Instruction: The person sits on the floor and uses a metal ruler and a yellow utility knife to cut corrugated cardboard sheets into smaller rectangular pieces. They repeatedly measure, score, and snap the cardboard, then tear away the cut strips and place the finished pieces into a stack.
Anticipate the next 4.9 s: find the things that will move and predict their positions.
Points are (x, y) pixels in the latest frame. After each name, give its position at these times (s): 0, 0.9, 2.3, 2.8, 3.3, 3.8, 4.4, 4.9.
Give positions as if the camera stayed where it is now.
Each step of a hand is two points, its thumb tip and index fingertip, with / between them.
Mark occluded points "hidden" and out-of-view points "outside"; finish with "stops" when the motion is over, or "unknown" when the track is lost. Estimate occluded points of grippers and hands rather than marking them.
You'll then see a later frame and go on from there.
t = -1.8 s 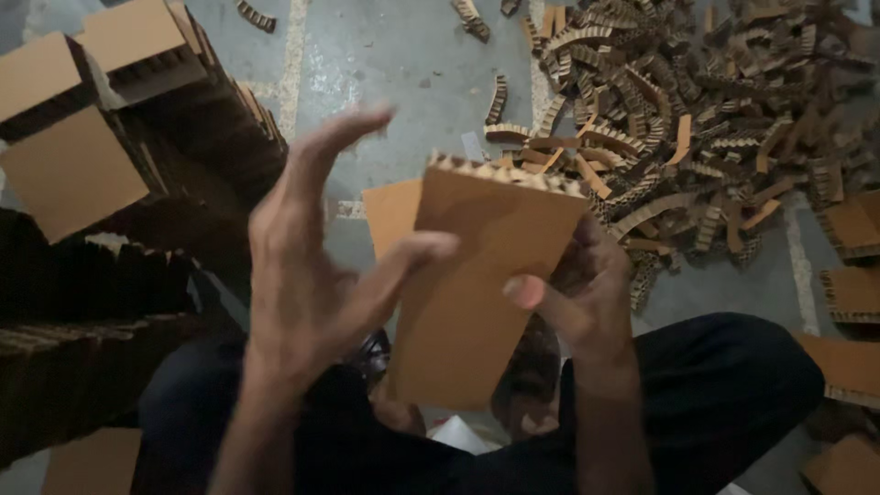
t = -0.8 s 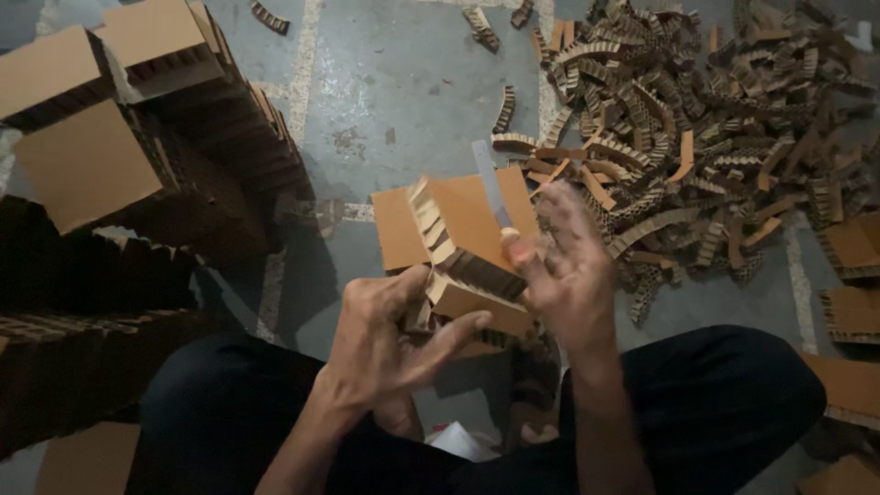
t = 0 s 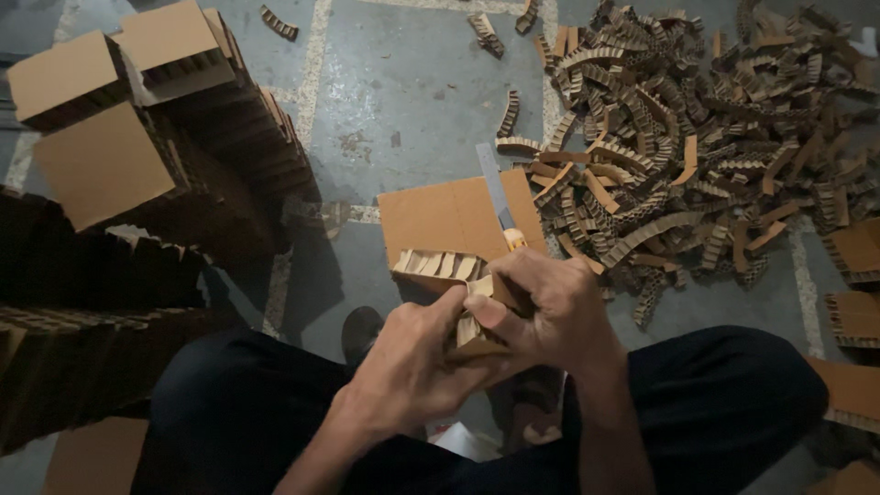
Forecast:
scored honeycomb cardboard piece: (461, 296) (487, 262) hidden hidden hidden hidden hidden hidden
yellow utility knife: (516, 241) (516, 241) (516, 241) (527, 250) (456, 207) (448, 207) (454, 211) (505, 315)
metal ruler: (503, 216) (503, 216) (503, 216) (508, 229) (502, 207) (499, 212) (499, 201) (515, 238)
left hand: (508, 368)/(482, 319) (432, 351)/(417, 225) (367, 279)/(351, 182) (442, 274)/(428, 185) (443, 275)/(430, 188) (442, 276)/(428, 188) (443, 273)/(431, 189) (448, 270)/(433, 185)
right hand: (472, 298)/(499, 280) (554, 289)/(540, 241) (462, 245)/(473, 222) (529, 265)/(540, 243) (474, 221)/(484, 189) (472, 222)/(482, 191) (481, 217)/(482, 220) (515, 330)/(514, 311)

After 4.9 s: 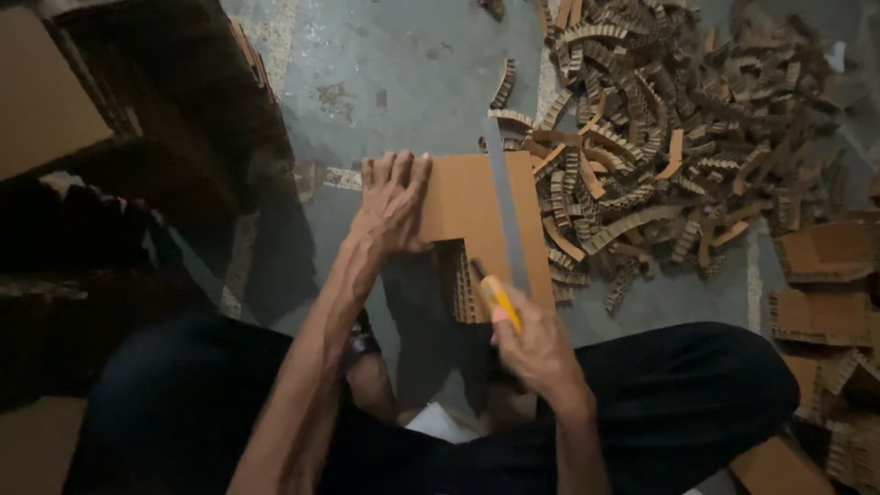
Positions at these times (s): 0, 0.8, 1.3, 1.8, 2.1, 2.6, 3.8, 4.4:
yellow utility knife: (502, 304) (496, 312) (511, 327) stops
metal ruler: (509, 220) (469, 231) (470, 239) stops
left hand: (429, 246)/(421, 153) (459, 270)/(458, 169) stops
right hand: (499, 314)/(498, 294) (480, 313)/(495, 294) (486, 328)/(494, 307) stops

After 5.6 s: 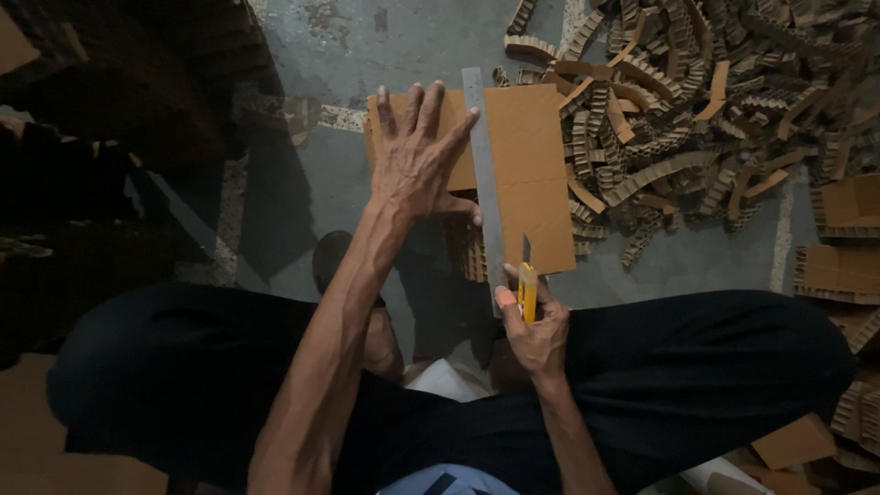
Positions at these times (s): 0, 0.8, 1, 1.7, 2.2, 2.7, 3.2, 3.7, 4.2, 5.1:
yellow utility knife: (528, 293) (527, 293) (526, 293) (528, 293) (529, 289) (516, 284) (529, 219) (504, 135) (503, 137) (521, 300)
left hand: (481, 235)/(476, 110) (479, 234)/(476, 110) (479, 235)/(475, 110) (483, 236)/(478, 110) (481, 229)/(478, 109) (477, 242)/(468, 108) (479, 244)/(469, 114) (472, 207)/(474, 113) (481, 247)/(473, 117) (481, 247)/(469, 108)
right hand: (501, 293)/(507, 268) (500, 292)/(505, 269) (499, 292)/(505, 268) (501, 292)/(507, 266) (503, 287)/(511, 265) (492, 283)/(501, 260) (518, 223)/(530, 205) (502, 144)/(507, 138) (505, 146)/(506, 135) (504, 302)/(522, 300)

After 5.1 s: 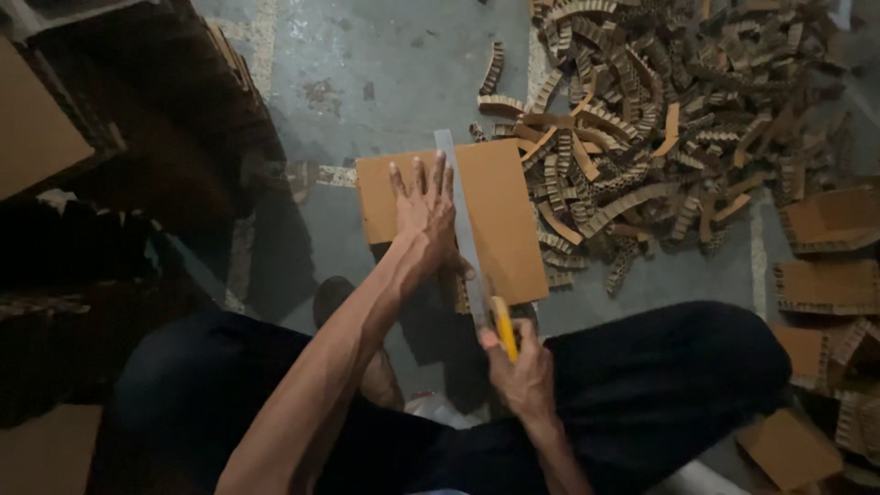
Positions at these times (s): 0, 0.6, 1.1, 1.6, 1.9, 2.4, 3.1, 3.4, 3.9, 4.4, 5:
yellow utility knife: (505, 329) (561, 322) (489, 210) (479, 189) (477, 178) (474, 183) (492, 324) (495, 336) (496, 359) (462, 212) (458, 196)
metal ruler: (465, 237) (509, 222) (494, 204) (489, 207) (495, 221) (500, 237) (486, 218) stops
L-shaped honeycomb cardboard sheet: (470, 209) (471, 211) (464, 218) (460, 216) (461, 216) (461, 219) (463, 216) (463, 215) (463, 214) (456, 217) (454, 218)
left hand: (464, 282)/(445, 163) (435, 246)/(435, 153) (431, 246)/(428, 154) (435, 254)/(426, 156) (432, 252)/(427, 154) (430, 218)/(427, 147) (431, 246)/(425, 154) (432, 247)/(425, 154) (425, 245)/(425, 154) (431, 246)/(417, 154) (426, 223)/(420, 147)
right hand: (489, 331)/(506, 329) (537, 318)/(544, 321) (488, 217)/(497, 185) (480, 196)/(485, 169) (481, 188)/(476, 165) (480, 188)/(491, 184) (495, 342)/(495, 308) (498, 357)/(504, 323) (491, 371)/(500, 330) (454, 214)/(465, 180) (454, 205)/(464, 175)

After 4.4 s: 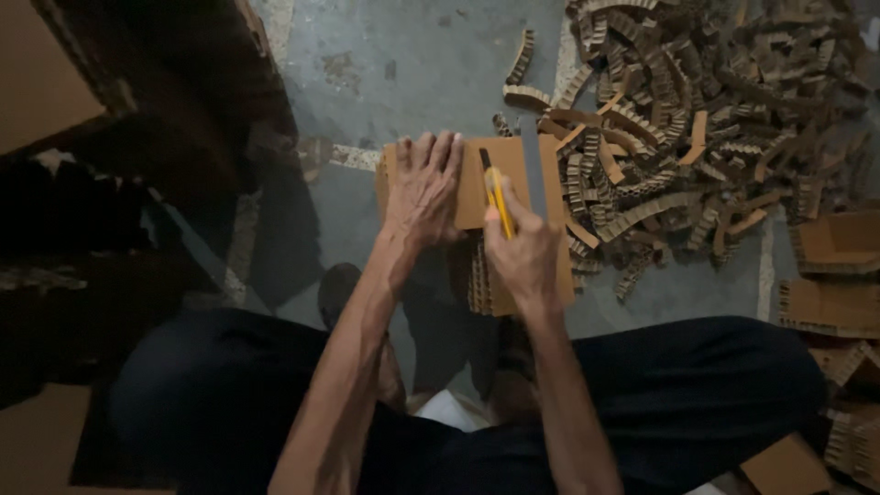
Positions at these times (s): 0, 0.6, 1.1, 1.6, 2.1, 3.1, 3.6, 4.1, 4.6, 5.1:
yellow utility knife: (499, 202) (493, 185) (486, 171) (527, 325) (578, 362) (552, 225) (545, 266) (534, 267) stops
metal ruler: (536, 201) (536, 201) (536, 201) (536, 201) (565, 235) (544, 189) (533, 200) (521, 202) stops
left hand: (456, 234)/(452, 137) (451, 210)/(455, 129) (445, 236)/(453, 137) (456, 242)/(453, 135) (491, 244)/(461, 125) (489, 303)/(473, 214) (507, 237)/(487, 146) (502, 237)/(489, 147) (503, 236)/(501, 155) (505, 236)/(506, 164)
right hand: (492, 204)/(505, 169) (489, 194)/(500, 163) (487, 182)/(485, 161) (523, 335)/(534, 300) (565, 327)/(574, 329) (535, 233)/(560, 211) (531, 261)/(544, 239) (521, 267)/(532, 248) stops

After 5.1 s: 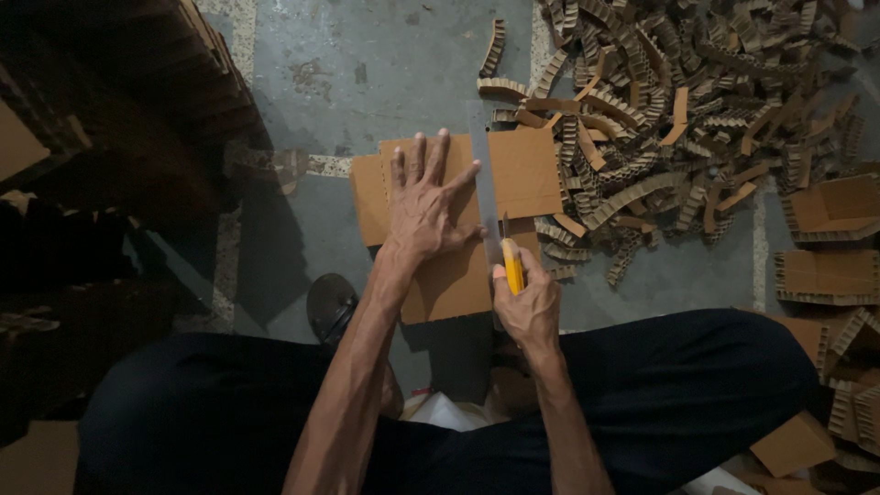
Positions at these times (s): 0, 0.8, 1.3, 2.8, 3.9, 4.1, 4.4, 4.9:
yellow utility knife: (512, 267) (520, 266) (504, 175) (526, 266) (498, 171) (500, 170) (503, 171) (515, 241)
metal ruler: (487, 203) (484, 220) (487, 219) (487, 217) (525, 160) (526, 160) (525, 147) (525, 177)
left hand: (483, 238)/(478, 164) (485, 243)/(474, 156) (477, 239)/(475, 157) (474, 243)/(463, 167) (473, 345)/(457, 219) (473, 345)/(456, 218) (480, 341)/(457, 217) (482, 341)/(457, 222)
right hand: (498, 265)/(509, 249) (499, 265)/(514, 236) (500, 179)/(508, 171) (509, 275)/(530, 264) (499, 181)/(503, 151) (500, 180)/(502, 151) (497, 171)/(494, 156) (510, 238)/(500, 210)

